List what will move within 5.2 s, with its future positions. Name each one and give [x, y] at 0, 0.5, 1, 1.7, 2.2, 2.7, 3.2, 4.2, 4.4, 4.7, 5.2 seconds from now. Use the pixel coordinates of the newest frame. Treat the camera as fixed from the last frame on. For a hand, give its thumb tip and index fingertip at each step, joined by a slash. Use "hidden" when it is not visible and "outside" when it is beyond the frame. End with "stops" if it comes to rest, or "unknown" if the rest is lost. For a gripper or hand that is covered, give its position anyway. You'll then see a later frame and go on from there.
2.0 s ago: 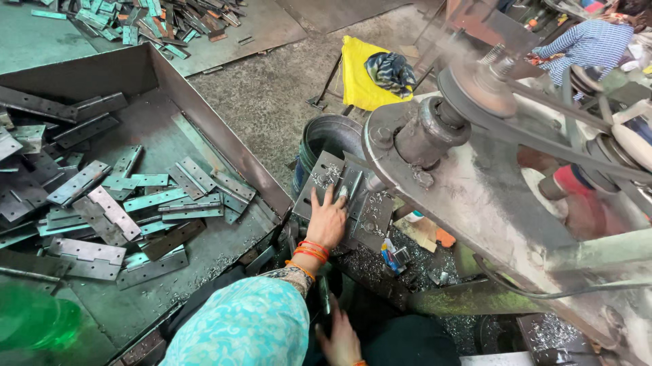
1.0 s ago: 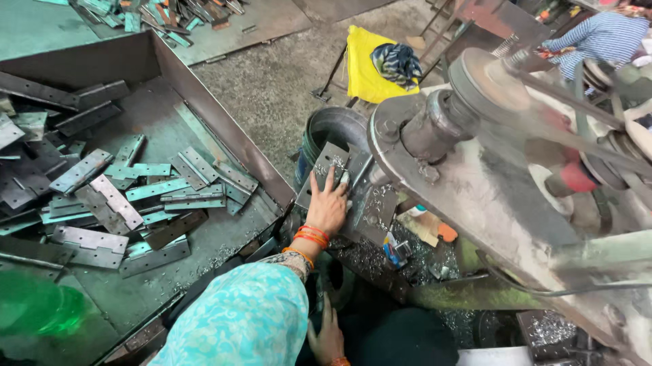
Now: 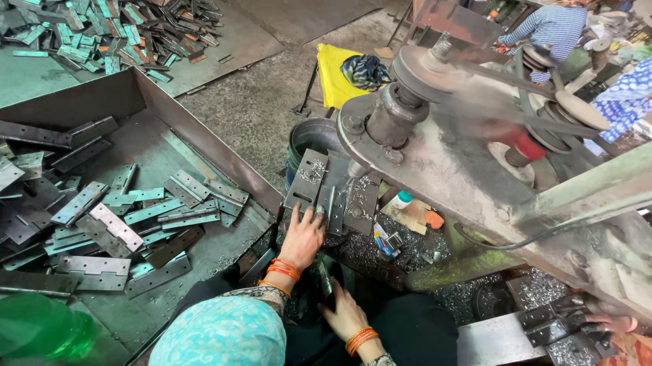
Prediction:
steel butt hinge: [331, 208] [348, 219] [334, 209] [333, 200] [333, 197] [334, 199] [336, 190] stops
left hand: [320, 233]/[320, 224] [332, 217]/[329, 205] [326, 223]/[318, 207] [324, 228]/[325, 212] [328, 229]/[326, 214] [329, 228]/[326, 215] [332, 223]/[326, 214] [333, 220]/[326, 215] [334, 215]/[329, 212] [334, 214]/[330, 210] [333, 210]/[328, 207]
right hand: [321, 305]/[334, 276] [361, 239]/[367, 230] [339, 249]/[340, 229] [318, 318]/[334, 287] [327, 312]/[340, 281] [323, 309]/[337, 276] [319, 313]/[332, 281] [327, 314]/[339, 281] [321, 319]/[335, 285] [322, 316]/[335, 284] [313, 318]/[329, 288]

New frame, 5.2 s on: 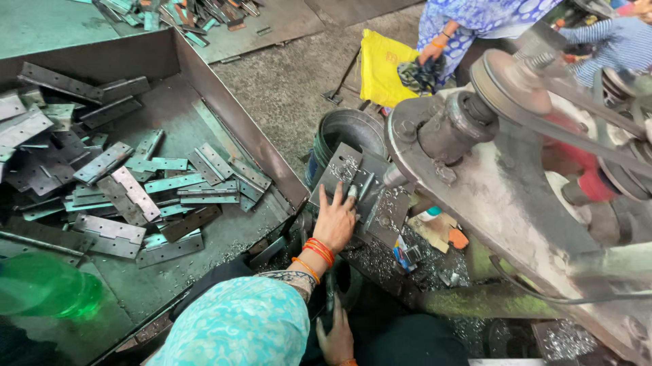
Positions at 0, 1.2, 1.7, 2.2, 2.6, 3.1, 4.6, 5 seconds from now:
steel butt hinge: [365, 189] [370, 177] [370, 177] [380, 166] [371, 167] stops
steel butt hinge: [169, 249] [169, 249] [169, 249] [169, 249] [169, 249] [175, 249] [187, 274] [343, 200]
dark metal machine lever: [330, 292] [332, 289] [337, 280] [340, 287] [346, 276] [351, 270] [338, 275] [336, 274]
left hand: [356, 212]/[350, 207] [360, 208]/[357, 203] [359, 212]/[353, 204] [368, 204]/[363, 197] [319, 196]/[314, 183] [189, 246]/[185, 230] [184, 251]/[166, 236] [309, 216]/[324, 194]
right hand: [316, 316]/[336, 288] [324, 317]/[343, 286] [329, 311]/[345, 281] [323, 321]/[345, 290] [340, 303]/[353, 274] [347, 293]/[359, 266] [332, 298]/[348, 270] [330, 298]/[346, 270]

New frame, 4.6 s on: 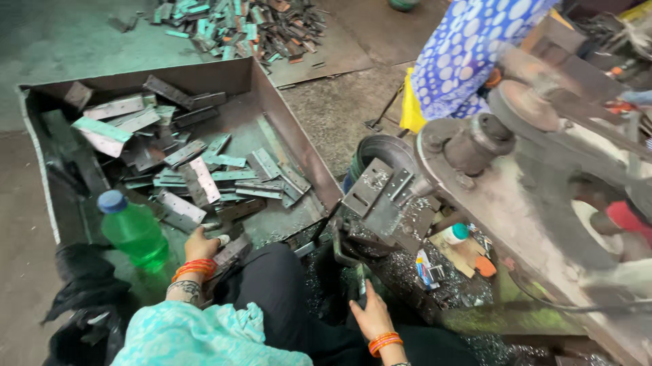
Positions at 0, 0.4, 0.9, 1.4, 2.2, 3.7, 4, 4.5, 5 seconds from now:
steel butt hinge: [230, 253] [369, 197] [387, 211] [388, 204] [387, 200] [394, 184] [397, 181] [388, 203] [384, 215]
dark metal machine lever: [361, 282] [360, 280] [360, 279] [358, 280] [357, 283] [349, 288] [344, 293] [361, 280] [359, 281]
left hand: [228, 238]/[215, 223] [340, 216]/[355, 197] [367, 241]/[384, 232] [369, 232]/[388, 224] [372, 227]/[375, 213] [384, 212]/[379, 205] [383, 209]/[380, 201] [374, 235]/[364, 231] [366, 235]/[368, 225]
right hand: [353, 302]/[370, 279] [350, 302]/[369, 278] [350, 303]/[368, 279] [349, 304]/[369, 278] [348, 315]/[366, 288] [337, 317]/[359, 289] [326, 324]/[353, 296] [354, 302]/[371, 278] [351, 302]/[369, 280]

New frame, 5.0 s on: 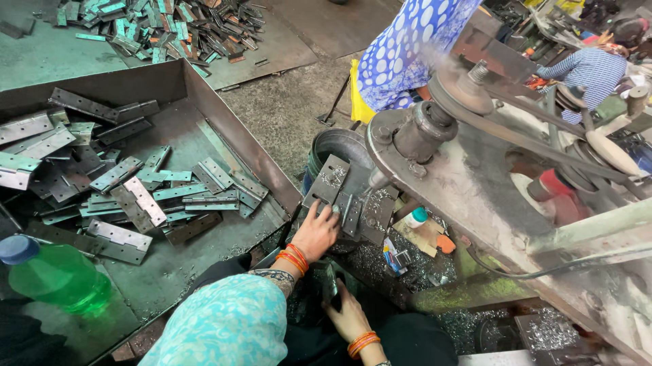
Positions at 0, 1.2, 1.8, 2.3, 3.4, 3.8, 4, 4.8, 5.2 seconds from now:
steel butt hinge: [346, 213] [345, 213] [350, 205] [352, 196] [359, 186] [367, 183] [370, 177] [361, 181] [361, 181]
dark metal machine lever: [331, 282] [329, 284] [327, 290] [332, 279] [329, 291] [329, 295] [333, 300] [344, 287] [341, 287]
left hand: [332, 235]/[333, 225] [341, 241]/[334, 223] [338, 232]/[338, 217] [342, 221]/[338, 215] [348, 218]/[345, 212] [356, 212]/[351, 205] [358, 211]/[353, 206] [225, 207]/[226, 200] [231, 218]/[236, 210]
right hand: [326, 304]/[340, 279] [343, 251]/[348, 231] [317, 323]/[337, 293] [326, 317]/[342, 283] [318, 319]/[337, 287] [316, 326]/[339, 292] [312, 326]/[338, 295] [343, 315]/[355, 279] [340, 315]/[352, 280]

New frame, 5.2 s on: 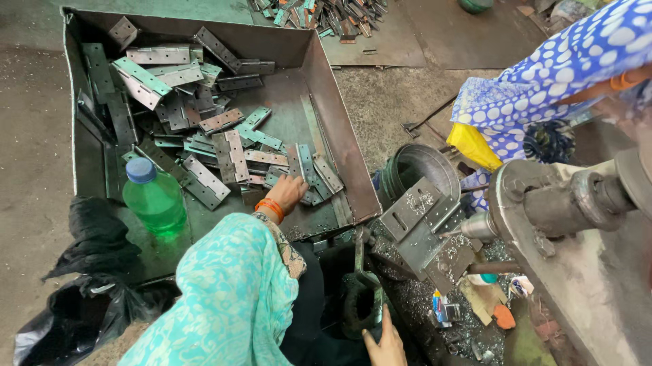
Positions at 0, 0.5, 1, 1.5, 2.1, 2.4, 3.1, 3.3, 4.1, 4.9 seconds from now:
steel butt hinge: [288, 183] [293, 224] [281, 219] [437, 248] [433, 240] [435, 234] [438, 227] [443, 229] [444, 223] [453, 217]
steel butt hinge: [302, 165] [296, 193] [306, 197] stops
dark metal machine lever: [377, 307] [375, 306] [376, 303] [373, 305] [375, 303] [365, 307] [362, 308] [363, 312] [358, 308] [355, 312]
left hand: [296, 195]/[303, 190] [287, 230]/[295, 217] [276, 223]/[286, 208] [399, 245]/[401, 223] [407, 261]/[418, 244] [413, 265]/[419, 243] [406, 244]/[406, 238] [408, 247]/[405, 240] [414, 249]/[411, 238] [418, 239]/[416, 228]
right hand: [364, 333]/[388, 304] [360, 330]/[384, 302] [360, 326]/[385, 301] [356, 325]/[382, 297] [358, 325]/[384, 297] [346, 333]/[375, 308] [343, 333]/[371, 309] [334, 330]/[363, 311] stops

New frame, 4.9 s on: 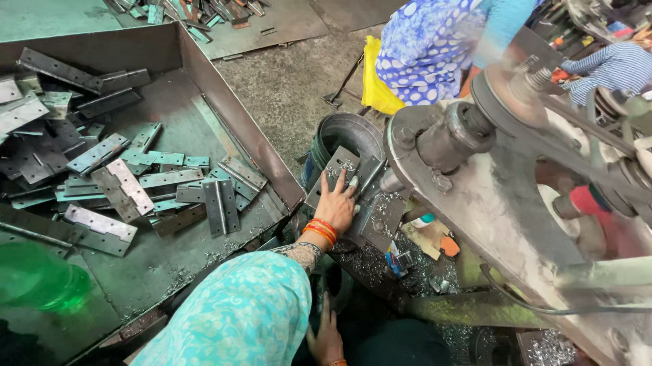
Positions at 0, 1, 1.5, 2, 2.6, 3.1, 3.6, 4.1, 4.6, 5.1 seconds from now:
steel butt hinge: [371, 178] [351, 212] [382, 218] [354, 205] [357, 197] [359, 191] [361, 189] [369, 182] [376, 168] [357, 178]
steel butt hinge: [221, 207] [221, 207] [221, 207] [221, 207] [221, 207] [221, 207] [221, 207] [221, 207] [221, 207] [206, 203]
dark metal machine lever: [320, 296] [333, 285] [331, 283] [331, 283] [325, 284] [323, 290] [326, 292] [330, 285] stops
left hand: [355, 207]/[351, 197] [343, 232]/[345, 222] [350, 206]/[345, 191] [344, 237]/[344, 214] [344, 226]/[341, 217] [348, 215]/[346, 206] [351, 213]/[353, 206] [352, 220]/[349, 209] [361, 206]/[356, 200] [228, 197]/[204, 197]
right hand: [307, 324]/[331, 292] [325, 305]/[342, 277] [388, 241]/[394, 235] [349, 262]/[359, 235] [313, 313]/[335, 289] [308, 320]/[332, 289] [319, 324]/[338, 289] [321, 317]/[339, 282] [311, 323]/[334, 290] [321, 312]/[337, 279]

